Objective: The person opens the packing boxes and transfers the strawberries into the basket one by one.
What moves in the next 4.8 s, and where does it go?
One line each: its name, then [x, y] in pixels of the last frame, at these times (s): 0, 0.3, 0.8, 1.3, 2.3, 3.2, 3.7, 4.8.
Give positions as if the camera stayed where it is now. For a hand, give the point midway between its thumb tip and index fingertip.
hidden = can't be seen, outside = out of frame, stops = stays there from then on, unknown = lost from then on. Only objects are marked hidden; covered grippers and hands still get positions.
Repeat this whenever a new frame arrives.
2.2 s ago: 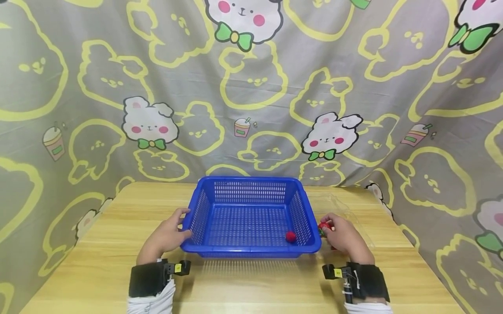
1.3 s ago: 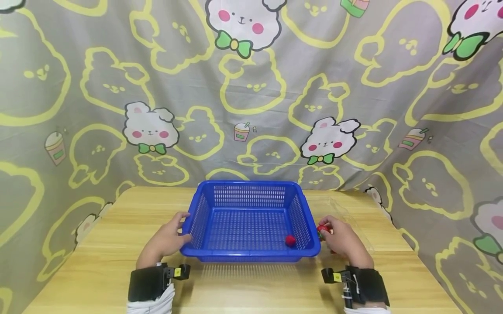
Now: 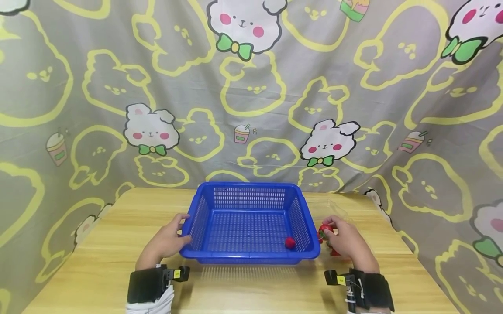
large red strawberry with long stem: [326, 230] [329, 230] [328, 229] [323, 228] [317, 225] [306, 224] [298, 224] [287, 226]
right hand: [326, 230] [329, 230] [328, 228] [323, 226] [317, 223] [305, 225] [296, 226] [286, 227]

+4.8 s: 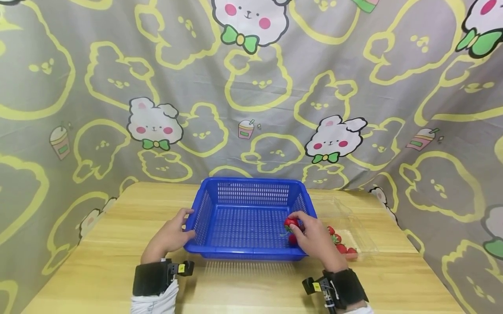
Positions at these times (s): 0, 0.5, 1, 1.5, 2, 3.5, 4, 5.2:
large red strawberry with long stem: [291, 223] [291, 224] [290, 224] [280, 240] stops

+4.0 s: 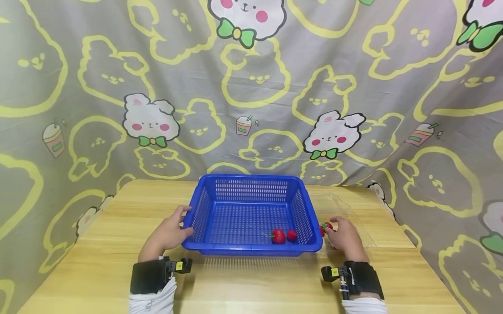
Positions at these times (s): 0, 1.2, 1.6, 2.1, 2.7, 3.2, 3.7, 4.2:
right hand: [332, 226] [326, 237] [327, 239] [326, 243] [327, 240] stops

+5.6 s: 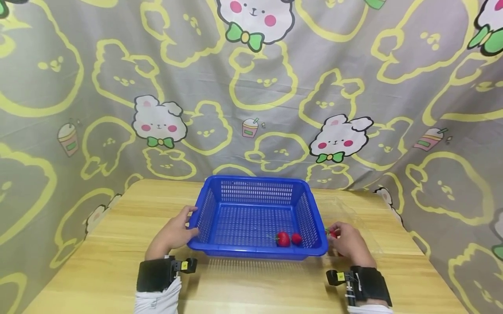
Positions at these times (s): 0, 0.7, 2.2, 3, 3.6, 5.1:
red strawberry with green leaves: [334, 233] [333, 233] [335, 230] [335, 229] [335, 227] [333, 223]
right hand: [331, 238] [331, 237] [332, 234] [333, 230] [333, 229] [332, 222]

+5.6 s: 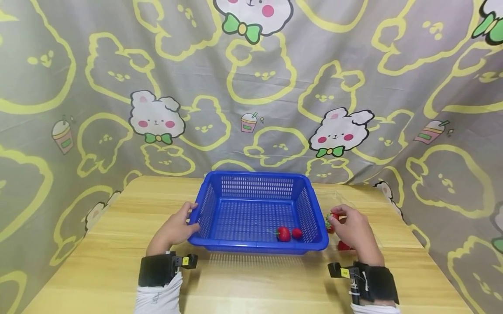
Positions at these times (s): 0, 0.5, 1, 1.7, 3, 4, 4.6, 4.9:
red strawberry with green leaves: [333, 217] [333, 217] [331, 216] [328, 215] [319, 215] [310, 218] [298, 224] [296, 225]
right hand: [332, 217] [331, 216] [329, 215] [326, 214] [318, 214] [307, 219] [297, 225] [293, 228]

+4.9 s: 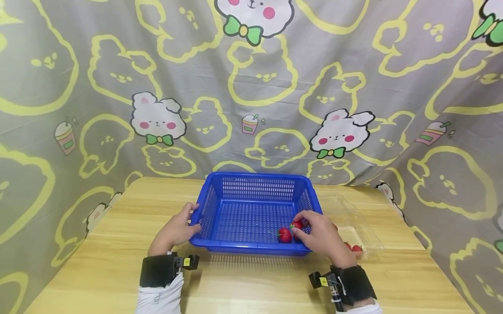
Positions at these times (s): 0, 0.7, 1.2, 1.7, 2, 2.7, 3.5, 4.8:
red strawberry with green leaves: [297, 226] [297, 226] [290, 234] [283, 241] stops
right hand: [295, 229] [294, 230] [296, 227] [299, 224] [301, 222] [306, 220] [317, 217] [329, 223]

